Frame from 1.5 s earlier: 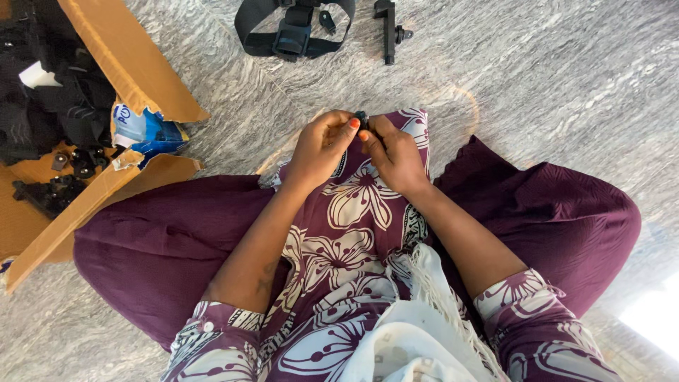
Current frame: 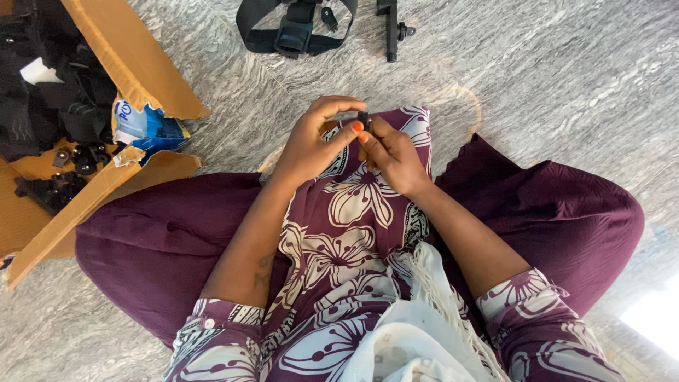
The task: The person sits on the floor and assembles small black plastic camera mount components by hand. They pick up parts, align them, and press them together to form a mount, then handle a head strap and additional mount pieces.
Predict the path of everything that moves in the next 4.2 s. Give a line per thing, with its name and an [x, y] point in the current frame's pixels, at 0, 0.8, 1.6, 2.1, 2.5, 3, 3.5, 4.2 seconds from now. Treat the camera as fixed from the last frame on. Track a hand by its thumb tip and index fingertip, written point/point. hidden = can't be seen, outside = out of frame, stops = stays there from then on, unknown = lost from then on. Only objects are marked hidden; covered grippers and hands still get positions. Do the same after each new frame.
small black plastic mount piece: [363, 120] [361, 131] [353, 130] [360, 129] stops
left hand: [358, 127]/[360, 110] [357, 126]/[354, 131] [350, 121]/[349, 118] [352, 128]/[343, 110] [348, 117]/[357, 117] [355, 125]/[358, 117] [351, 118]/[350, 128] [346, 107]/[348, 107]
right hand: [363, 134]/[359, 141] [360, 143]/[363, 155] [355, 142]/[361, 151] [358, 141]/[359, 153] [360, 135]/[360, 147] stops

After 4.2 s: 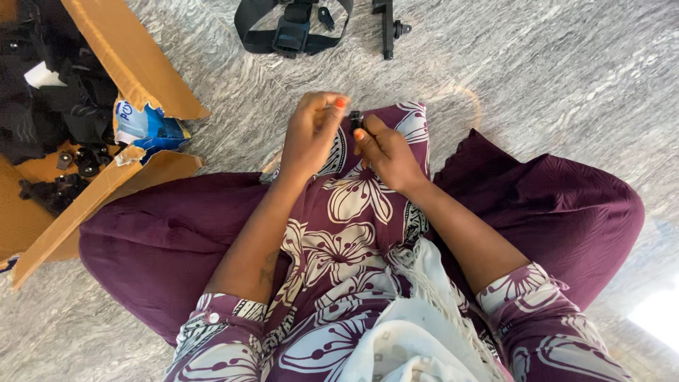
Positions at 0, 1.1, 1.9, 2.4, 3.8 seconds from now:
left hand: [343, 102]/[345, 103] [351, 108]/[350, 105] [355, 115]/[356, 105] stops
right hand: [358, 133]/[360, 142] [357, 129]/[355, 135] [367, 121]/[361, 140] [357, 131]/[355, 141] [362, 128]/[355, 142]

